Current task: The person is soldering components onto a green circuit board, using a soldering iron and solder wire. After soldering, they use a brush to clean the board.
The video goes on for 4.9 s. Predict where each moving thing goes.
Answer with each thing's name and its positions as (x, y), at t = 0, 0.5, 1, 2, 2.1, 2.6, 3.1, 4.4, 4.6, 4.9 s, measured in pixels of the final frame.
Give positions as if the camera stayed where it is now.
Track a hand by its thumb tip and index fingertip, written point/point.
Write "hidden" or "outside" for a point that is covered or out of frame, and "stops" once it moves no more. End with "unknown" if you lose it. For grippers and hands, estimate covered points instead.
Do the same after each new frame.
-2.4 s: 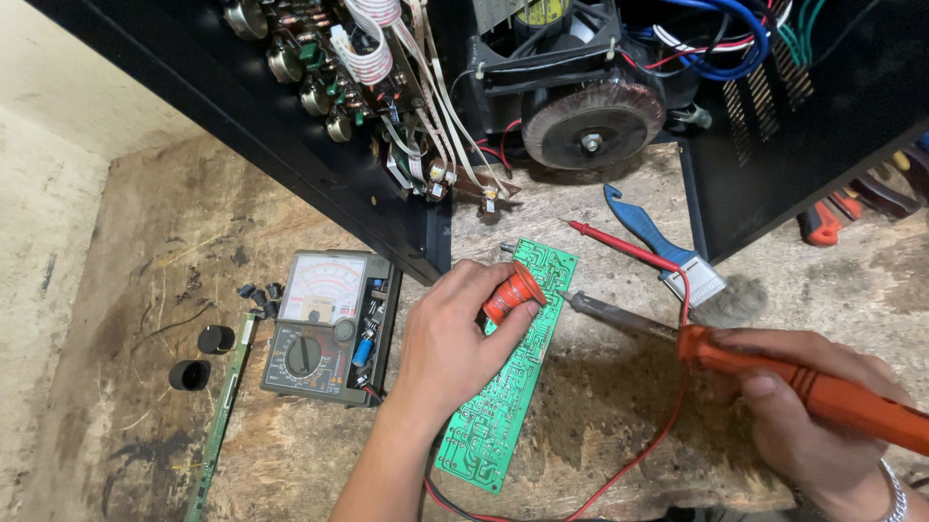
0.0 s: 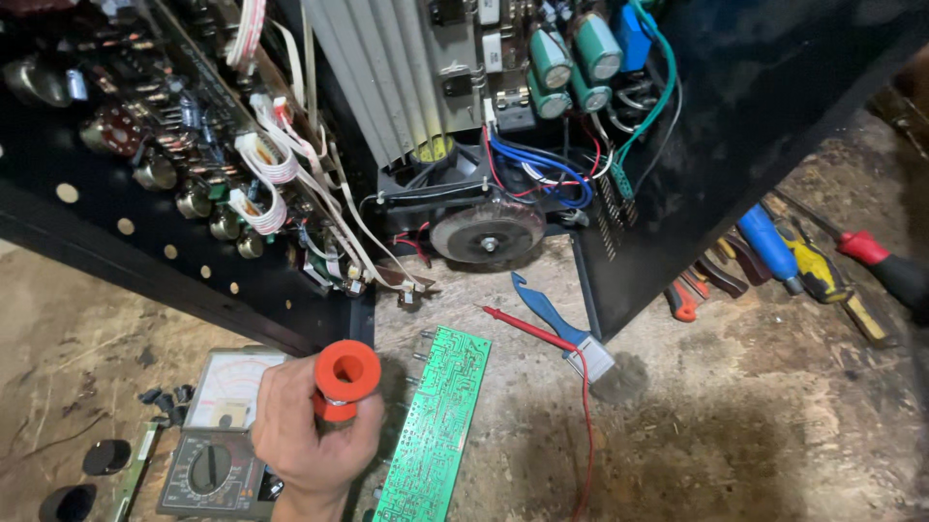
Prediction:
orange solder wire spool: (344, 380) (283, 406) outside outside stops
blue-handled brush: (576, 341) (576, 341) (576, 341) (508, 327) (497, 340) (434, 414) (484, 304) (511, 303) stops
red multimeter probe: (527, 328) (527, 328) (527, 328) (527, 328) (527, 328) (527, 328) hidden (504, 363) (496, 387) (503, 357)
wide green circuit board: (433, 432) (433, 432) (433, 432) (439, 453) stops
left hand: (354, 379)/(332, 370) (298, 416)/(254, 403) outside (455, 419)/(411, 356) (453, 406)/(417, 357) (428, 435)/(414, 358) stops

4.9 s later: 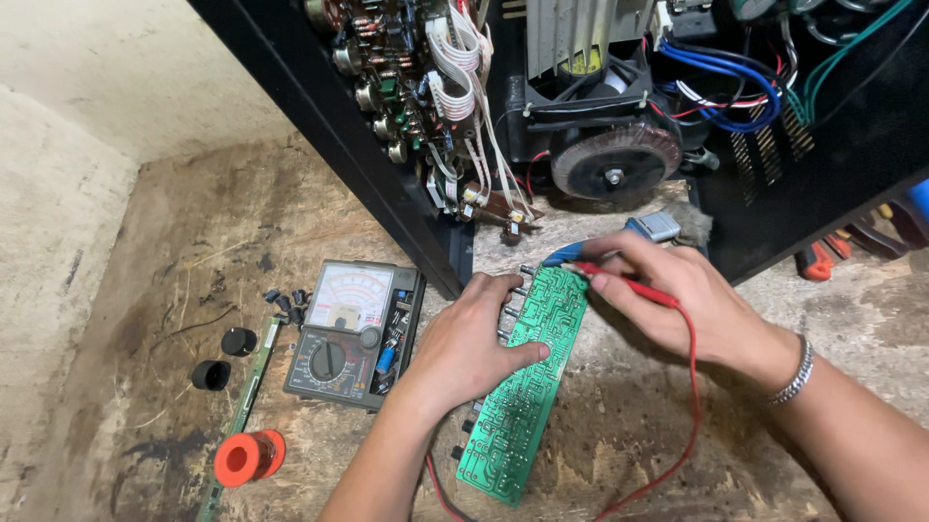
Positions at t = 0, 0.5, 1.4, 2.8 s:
right hand: (596, 285)/(582, 264) (587, 290)/(589, 295) (586, 298)/(588, 301) (588, 293)/(594, 301)

